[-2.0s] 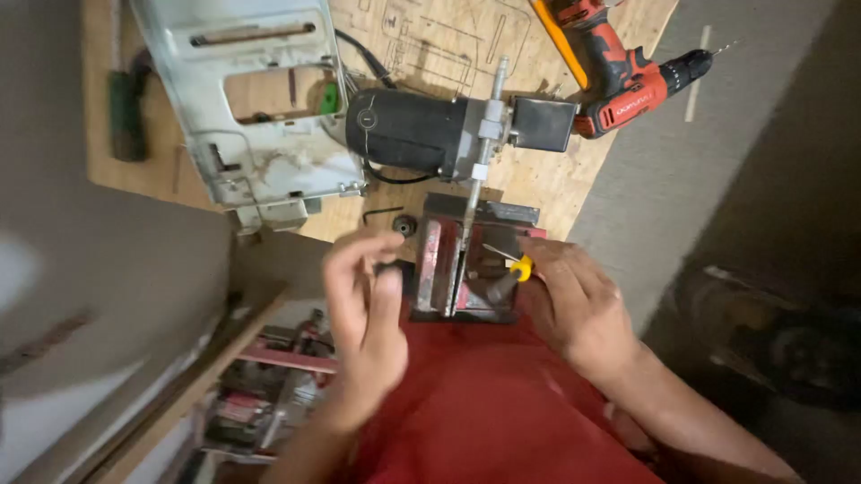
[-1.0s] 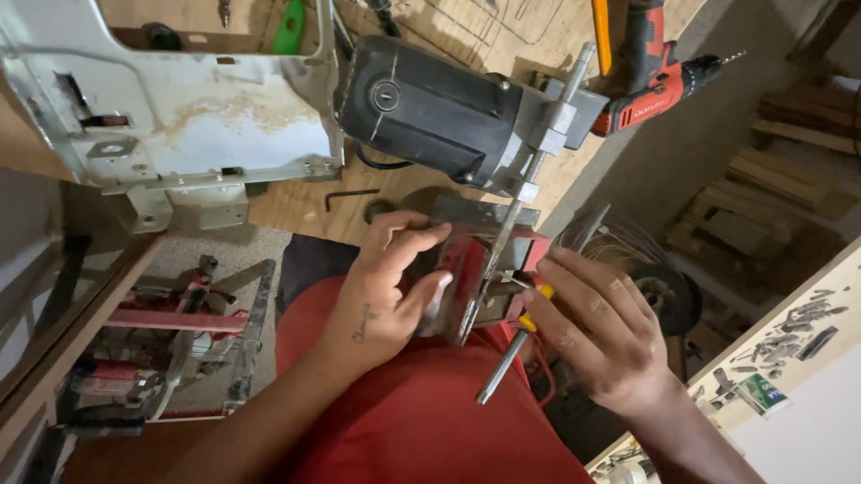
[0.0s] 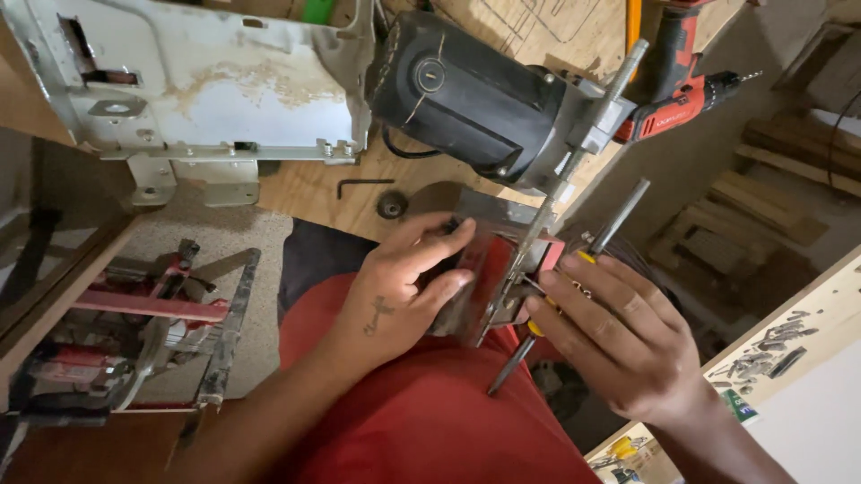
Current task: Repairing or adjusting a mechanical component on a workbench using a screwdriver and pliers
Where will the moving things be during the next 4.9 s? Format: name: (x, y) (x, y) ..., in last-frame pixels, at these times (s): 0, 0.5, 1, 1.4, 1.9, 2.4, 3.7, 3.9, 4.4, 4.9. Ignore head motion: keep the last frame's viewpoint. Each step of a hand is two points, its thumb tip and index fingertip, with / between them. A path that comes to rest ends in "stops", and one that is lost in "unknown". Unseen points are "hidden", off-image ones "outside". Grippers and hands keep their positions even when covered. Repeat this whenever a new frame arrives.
yellow tap wrench: (561, 293) (560, 288) (550, 290) (550, 311) (561, 309) (594, 317) (602, 281) (586, 293) (610, 321) (545, 283)
red and grey vise: (495, 269) (496, 272) (492, 274) (493, 275) (493, 272) (493, 272) (443, 243) (427, 235) stops
left hand: (463, 272)/(469, 225) (469, 279)/(468, 233) (468, 279)/(466, 233) (471, 293)/(464, 236) (498, 347)/(540, 319) (574, 314)/(604, 300) (602, 326)/(572, 280) (588, 320)/(576, 281) (651, 299)/(624, 305) (545, 305)/(546, 305)
right hand: (537, 329)/(529, 304) (538, 321)/(581, 330) (542, 316)/(551, 248) (537, 309)/(542, 251) (598, 309)/(602, 278) (584, 331)/(586, 290) (597, 318)/(598, 304) (660, 321)/(659, 265) (590, 373)/(569, 400) (522, 406)/(499, 407)

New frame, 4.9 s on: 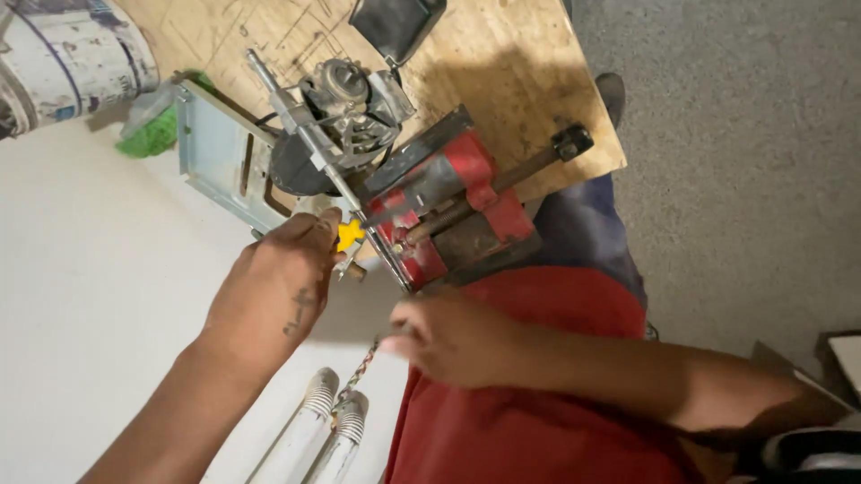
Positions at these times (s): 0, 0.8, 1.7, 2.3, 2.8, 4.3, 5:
yellow tap wrench: (348, 235) (318, 277) (343, 404) outside outside (297, 455) (320, 399)
thin steel threading tap: hidden (339, 266) (357, 381) outside outside (369, 426) (347, 391)
red and grey vise: (451, 208) (459, 188) (427, 218) stops
left hand: (324, 260)/(328, 259) (342, 293)/(338, 288) (348, 421)/(327, 377) outside/(200, 449) outside/(165, 450) outside/(243, 455) (326, 450)/(277, 375)
right hand: (385, 341)/(415, 347) (378, 276)/(348, 222) (376, 438)/(417, 443) outside/(259, 441) outside/(282, 477) (370, 435)/(391, 435) (351, 406)/(368, 389)

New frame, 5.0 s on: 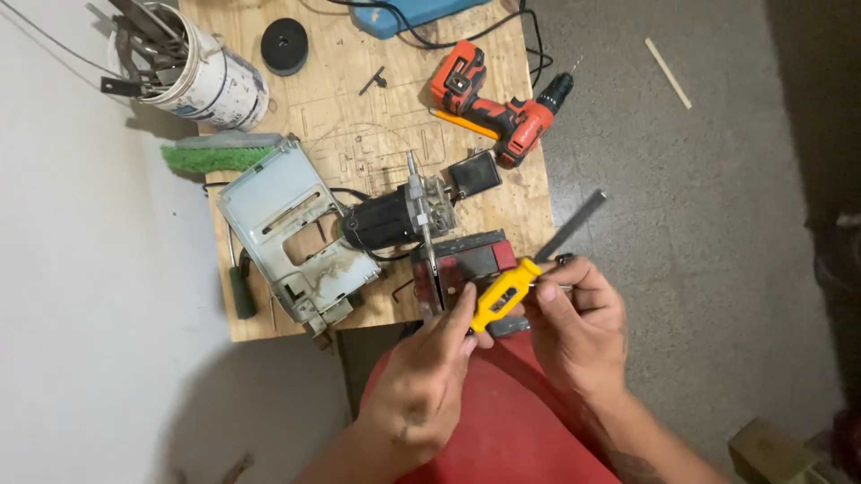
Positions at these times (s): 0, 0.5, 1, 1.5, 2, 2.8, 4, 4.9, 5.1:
yellow tap wrench: (504, 296) (532, 341) (532, 342) (499, 343) (460, 321) (469, 334) (428, 244) (442, 257) (441, 259)
thin steel threading tap: (535, 285) (651, 200) (664, 216) (601, 227) (487, 338) (491, 346) (439, 250) hidden hidden
left hand: (473, 347)/(470, 283) (490, 369)/(505, 338) (479, 372)/(471, 395) (494, 377)/(493, 322) (447, 355)/(450, 374) (460, 371)/(464, 353) (427, 257)/(438, 238) (421, 274)/(438, 250) (420, 277)/(434, 251)
right hand: (545, 287)/(546, 287) (675, 203)/(650, 219) (684, 223)/(662, 252) (624, 226)/(609, 253) (489, 343)/(503, 347) (486, 352)/(506, 358) (420, 259)/(428, 254) (464, 267)/(464, 229) (458, 261)/(454, 244)

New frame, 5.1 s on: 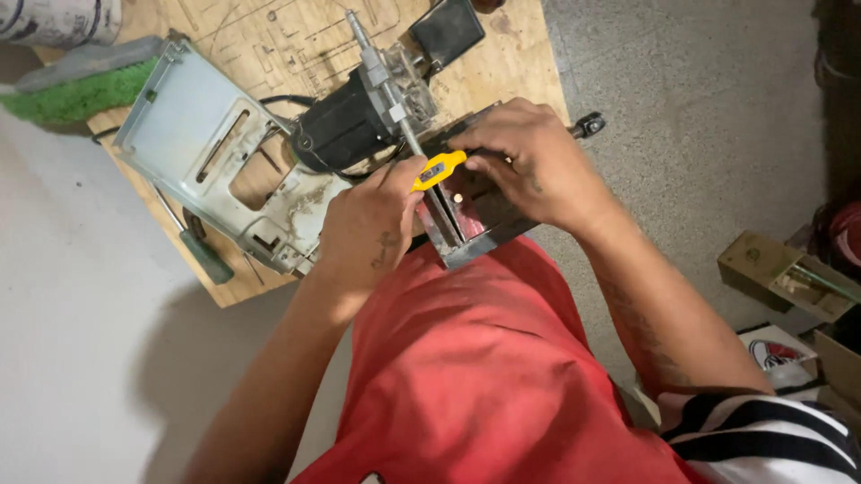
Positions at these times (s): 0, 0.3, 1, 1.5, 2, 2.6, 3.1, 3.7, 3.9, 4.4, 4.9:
left hand: (416, 199)/(424, 160) (415, 188)/(420, 156) (398, 170)/(409, 160) (391, 180)/(411, 161) (401, 183)/(410, 171) (401, 191)/(421, 170) (399, 170)/(425, 158) (393, 164)/(409, 159) (413, 148)/(421, 148) (420, 204)/(417, 168) (424, 139)/(432, 143)
right hand: (462, 167)/(453, 145) (455, 171)/(437, 151) (437, 175)/(425, 160) (439, 176)/(428, 162) (439, 180)/(424, 163) (433, 176)/(429, 167) (439, 168)/(439, 163) (439, 166)/(459, 175) (445, 167)/(445, 173) (442, 160)/(443, 183) (423, 167)/(432, 186)

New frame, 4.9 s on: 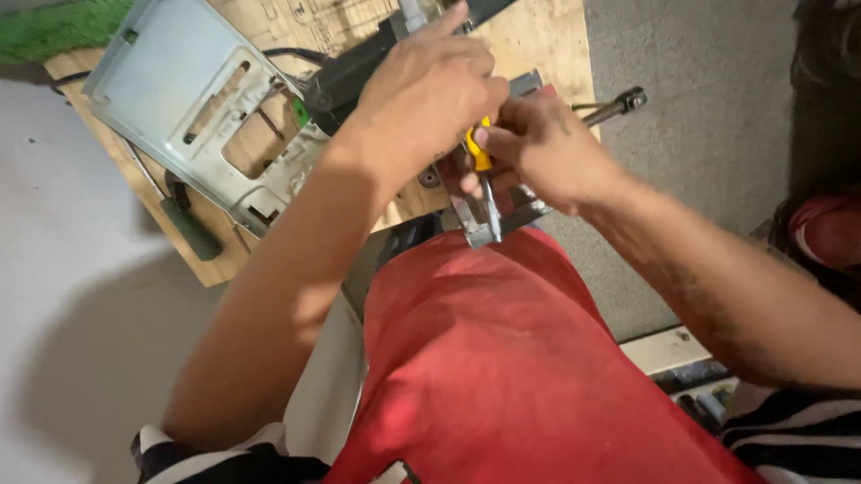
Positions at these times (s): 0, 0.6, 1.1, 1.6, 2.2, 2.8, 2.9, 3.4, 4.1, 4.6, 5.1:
yellow tap wrench: (478, 141) (481, 147) (487, 129) (494, 128) (498, 137) (506, 129) (515, 133) (509, 139) (525, 125) (504, 160) (502, 133)
left hand: (469, 104)/(478, 110) (443, 126)/(466, 124) (516, 201)/(482, 128) (464, 183)/(478, 114) (439, 148)/(468, 101) (512, 153)/(478, 161) (515, 159)/(490, 152) (443, 135)/(470, 137) (505, 153)/(486, 160) (446, 143)/(458, 160) (495, 161)/(476, 159)
right hand: (474, 134)/(481, 156) (486, 148)/(496, 165) (490, 138)/(485, 82) (499, 93)/(514, 81) (528, 160)/(550, 199) (477, 170)/(460, 194) (476, 204)/(456, 215) (569, 157)/(557, 179) (457, 225)/(432, 219) (541, 212)/(519, 237) (451, 209)/(403, 221)

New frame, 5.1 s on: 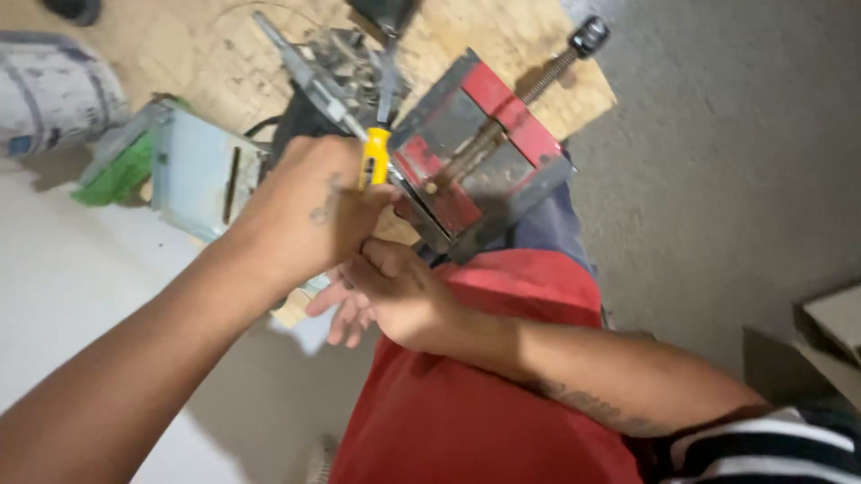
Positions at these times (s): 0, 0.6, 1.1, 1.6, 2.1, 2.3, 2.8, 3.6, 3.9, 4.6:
yellow tap wrench: (373, 164) (398, 186) (375, 162) (370, 152) (369, 151) (391, 162) (393, 199) (383, 177) (380, 182) (398, 199)
red and grey vise: (478, 155) (478, 155) (478, 155) (460, 158) (460, 165) (459, 166) (470, 159) (491, 112) stops
black electric motor with metal shaft: (334, 94) (334, 94) (334, 94) (339, 105) (342, 105) (343, 103) (346, 91) (353, 86) stops
left hand: (393, 188)/(330, 211) (359, 206)/(356, 204) (385, 159)/(357, 142) (391, 191)/(406, 212) (389, 180)/(372, 174) (393, 188)/(377, 182) (325, 196)/(365, 192) (397, 170)/(374, 182) (397, 201)/(382, 179) (392, 221)/(390, 197)
right hand: (342, 261)/(321, 276) (431, 237)/(421, 268) (394, 251)/(396, 275) (440, 89)/(486, 75) (450, 83)/(484, 50) (458, 87)/(481, 41) (460, 89)/(481, 34) (402, 232)/(436, 280) (555, 132)/(567, 148) (563, 54)/(545, 102)

